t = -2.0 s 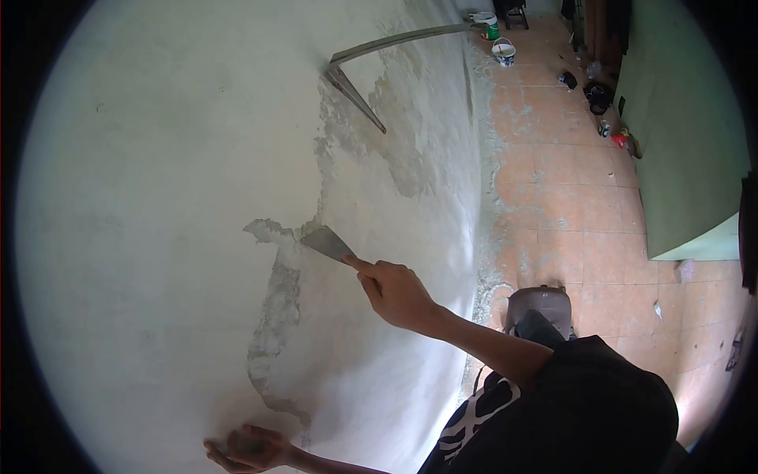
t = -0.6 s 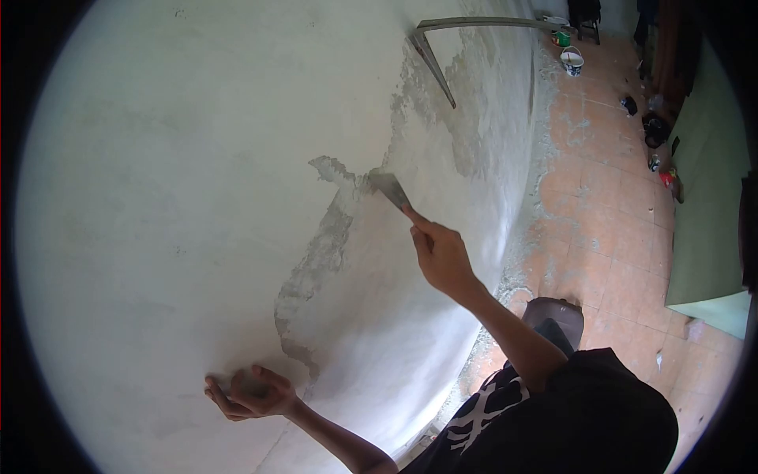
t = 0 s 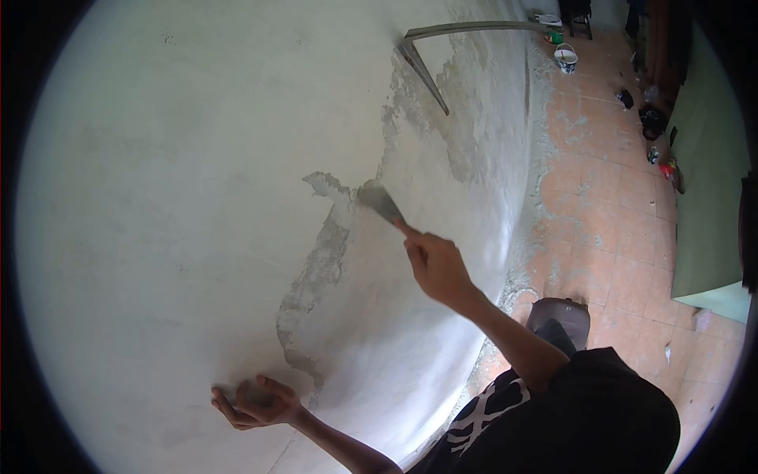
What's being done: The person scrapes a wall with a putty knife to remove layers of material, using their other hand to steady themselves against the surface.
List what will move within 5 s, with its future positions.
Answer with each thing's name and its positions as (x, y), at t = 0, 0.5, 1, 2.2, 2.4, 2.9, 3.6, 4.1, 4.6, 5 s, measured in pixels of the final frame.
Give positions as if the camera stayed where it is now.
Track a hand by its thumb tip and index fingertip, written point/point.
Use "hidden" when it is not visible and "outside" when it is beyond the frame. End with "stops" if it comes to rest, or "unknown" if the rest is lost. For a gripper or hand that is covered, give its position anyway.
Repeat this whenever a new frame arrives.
metal putty knife with a yellow handle: (391, 212) (389, 206) (392, 205) (412, 186) (408, 183) (414, 186) (404, 190) (396, 158) (426, 99) (419, 91)
left hand: (254, 377)/(240, 385) (254, 376)/(239, 384) (253, 375)/(239, 384) (231, 364)/(215, 375) (121, 318)/(105, 326) unknown
right hand: (411, 237)/(400, 212) (411, 238)/(399, 213) (410, 233)/(399, 209) (437, 204)/(417, 185) (435, 201)/(415, 181) (438, 208)/(418, 185) (424, 215)/(408, 192) (427, 172)/(404, 160) (453, 110)/(430, 98) (447, 103)/(425, 91)

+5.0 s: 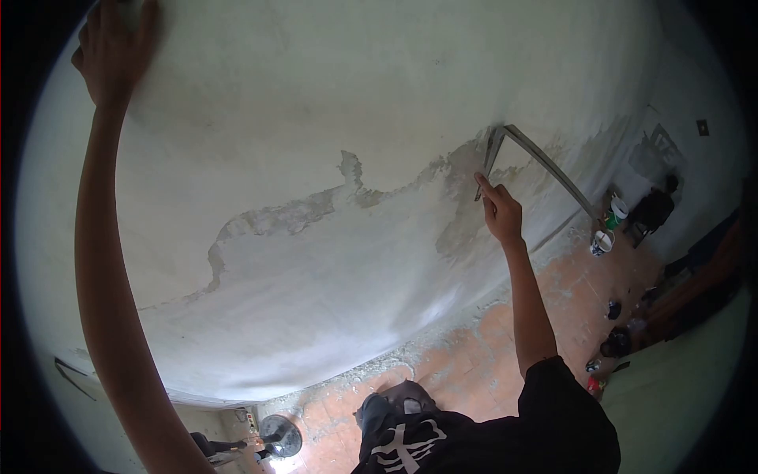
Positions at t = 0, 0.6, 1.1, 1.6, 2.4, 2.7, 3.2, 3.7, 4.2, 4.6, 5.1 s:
metal putty knife with a yellow handle: (475, 171) (471, 193) (544, 163) (488, 173) (485, 156) (482, 158) (484, 152) (484, 151) (480, 149) (479, 177) (491, 173)
right hand: (484, 197)/(478, 175) (479, 223)/(477, 197) (554, 196)/(554, 171) (484, 191)/(491, 173) (475, 182)/(485, 164) (476, 184)/(486, 163) (476, 181)/(485, 160) (475, 177)/(484, 157) (471, 174)/(482, 156) (482, 203)/(486, 181) (500, 195)/(495, 173)

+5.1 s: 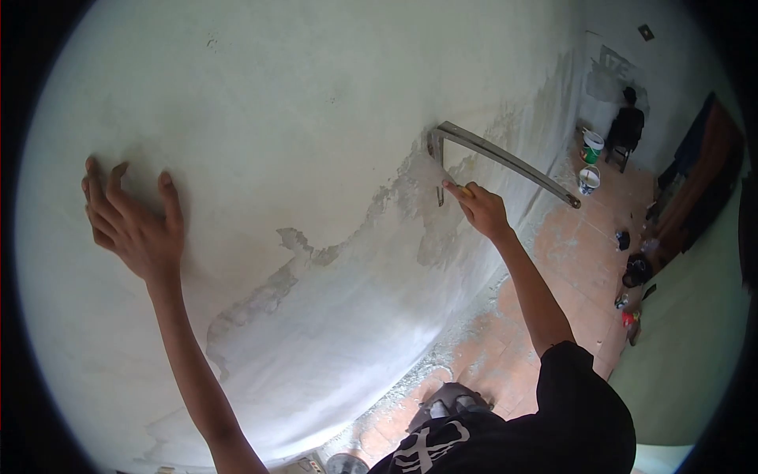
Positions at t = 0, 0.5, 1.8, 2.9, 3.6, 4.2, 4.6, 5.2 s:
metal putty knife with a yellow handle: (441, 179) (433, 187) (432, 182) (420, 186) (417, 195) (417, 195) (419, 197) (425, 187)
left hand: (161, 167)/(117, 156) (161, 191)/(124, 169) unknown
right hand: (459, 197)/(443, 180) (455, 200)/(441, 185) (451, 203)/(438, 185) (438, 213)/(425, 192) (426, 222)/(419, 198) (427, 223)/(420, 200) (429, 220)/(422, 196) (439, 213)/(428, 191)

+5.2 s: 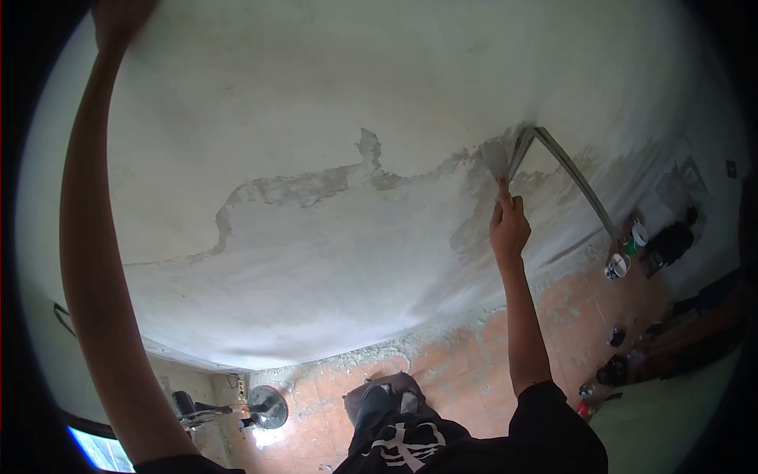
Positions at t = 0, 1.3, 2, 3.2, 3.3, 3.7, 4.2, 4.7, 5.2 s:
metal putty knife with a yellow handle: (500, 172) (445, 347) (417, 224) (395, 219) (394, 220) (402, 217) (397, 210) (390, 209) (378, 215)
right hand: (499, 202)/(502, 175) (447, 348)/(445, 351) (414, 245)/(420, 235) (387, 246)/(394, 240) (384, 251)/(396, 240) (392, 250)/(410, 233) (382, 241)/(395, 226) (374, 240)/(387, 223) (366, 242)/(381, 224)

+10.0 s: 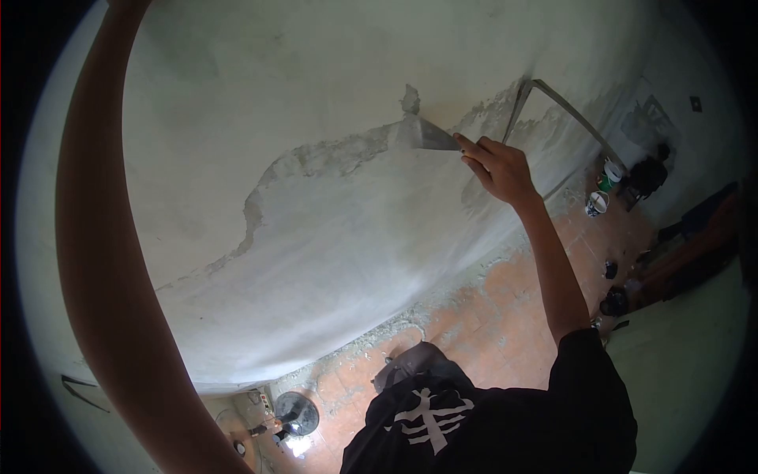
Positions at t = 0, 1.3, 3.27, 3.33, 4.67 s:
metal putty knife with a yellow handle: (449, 142) (420, 162) hidden hidden (437, 149)
right hand: (465, 157)/(456, 134) (431, 189)/(427, 165) unknown

